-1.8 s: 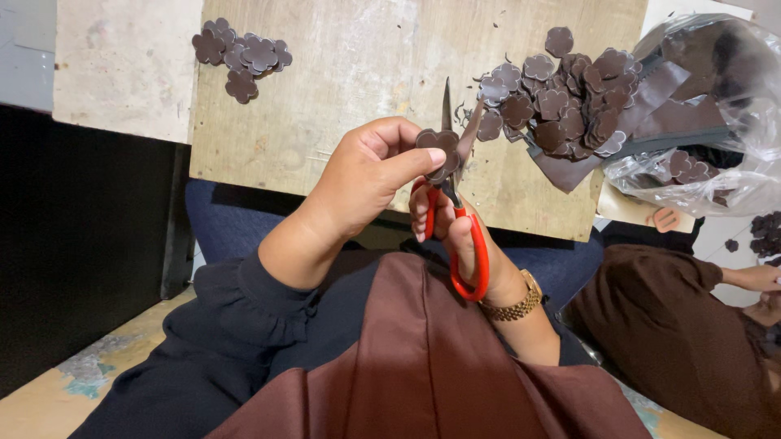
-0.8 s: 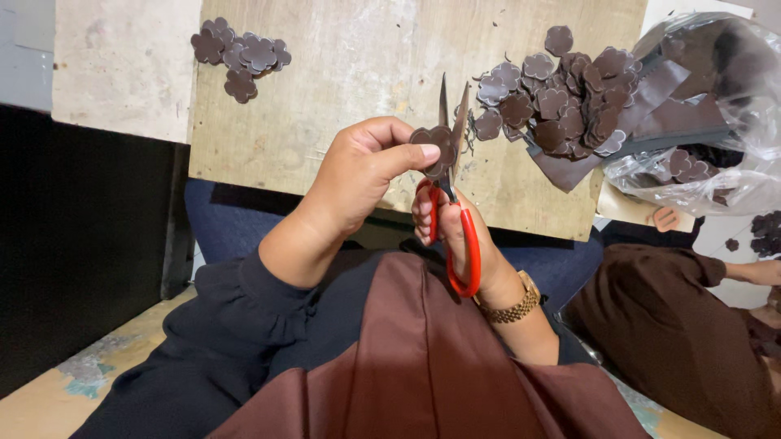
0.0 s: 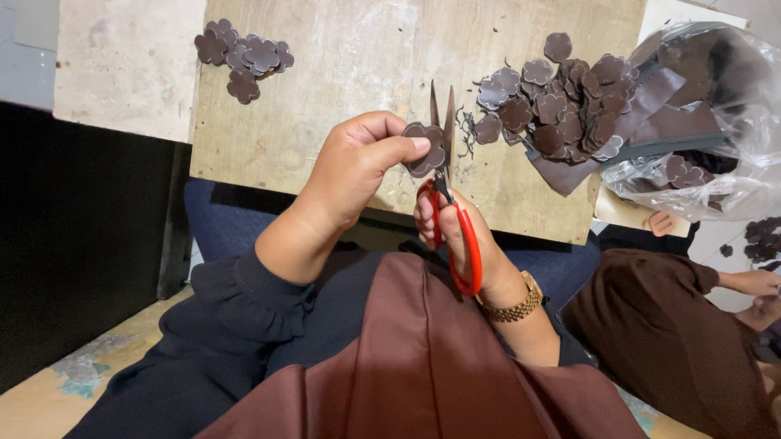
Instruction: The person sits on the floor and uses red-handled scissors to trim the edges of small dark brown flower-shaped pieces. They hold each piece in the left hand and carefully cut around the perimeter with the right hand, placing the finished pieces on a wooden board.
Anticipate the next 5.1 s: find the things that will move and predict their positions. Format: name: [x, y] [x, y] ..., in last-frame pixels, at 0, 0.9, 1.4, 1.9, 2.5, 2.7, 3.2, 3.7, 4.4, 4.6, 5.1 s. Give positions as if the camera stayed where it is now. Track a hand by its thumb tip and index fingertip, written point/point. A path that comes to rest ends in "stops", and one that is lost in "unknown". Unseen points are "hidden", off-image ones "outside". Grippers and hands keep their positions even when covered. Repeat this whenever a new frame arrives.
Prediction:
dark brown flower-shaped piece: [423, 148] [414, 140] [408, 136] [408, 137] [401, 133] [402, 131] [417, 117] [424, 124] stops
left hand: [418, 143]/[419, 149] [414, 136]/[418, 145] [408, 131]/[410, 142] [408, 130]/[409, 143] [401, 126]/[403, 135] [404, 123]/[406, 130] [422, 124]/[429, 129] [426, 133]/[428, 143] [417, 130]/[418, 137] [417, 130]/[419, 138] [419, 126]/[424, 138]
right hand: [450, 209]/[425, 217] [443, 210]/[421, 219] [437, 211]/[419, 224] [436, 213]/[420, 225] [427, 211]/[415, 225] [427, 210]/[416, 226] [444, 197]/[425, 216] [451, 196]/[426, 213] [445, 200]/[427, 219] stops

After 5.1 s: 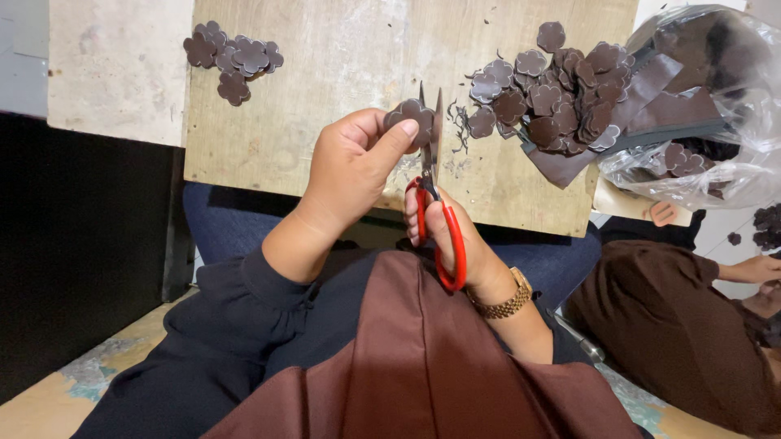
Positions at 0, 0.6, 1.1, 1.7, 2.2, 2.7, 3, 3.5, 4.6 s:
left hand: [409, 126]/[414, 138] [412, 127]/[411, 146] [411, 128]/[418, 135] [421, 140]/[407, 159] [418, 137]/[415, 156] [409, 137]/[413, 153] [403, 138]/[406, 153] [401, 137]/[397, 158] [403, 141]/[403, 149]

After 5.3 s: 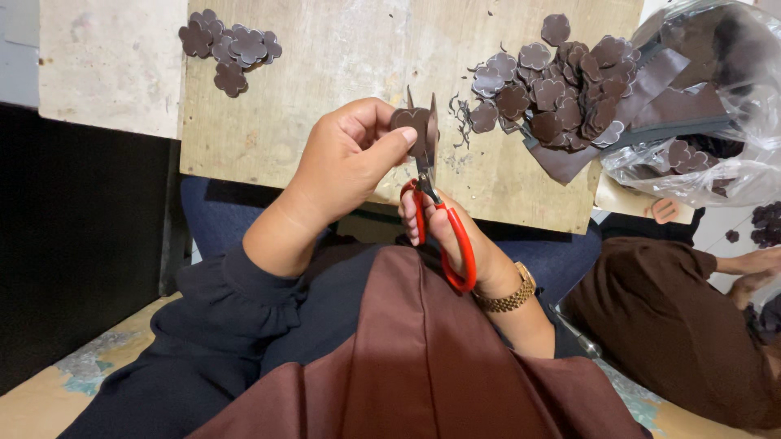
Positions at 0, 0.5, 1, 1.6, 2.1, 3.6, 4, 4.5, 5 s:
dark brown flower-shaped piece: [412, 130] [419, 135] [415, 133] [415, 135] [416, 139] stops
left hand: [411, 134]/[409, 136] [418, 140]/[419, 140] [417, 139]/[416, 132] [420, 140]/[418, 130] [420, 143]/[417, 138] [423, 144]/[422, 137] [418, 139]/[420, 137] stops
right hand: [439, 212]/[407, 213] [452, 212]/[404, 210] [448, 215]/[410, 217] [446, 214]/[406, 212] [445, 226]/[400, 199] [452, 223]/[403, 210] [453, 222]/[401, 202] [455, 218]/[402, 204] [450, 226]/[400, 203]

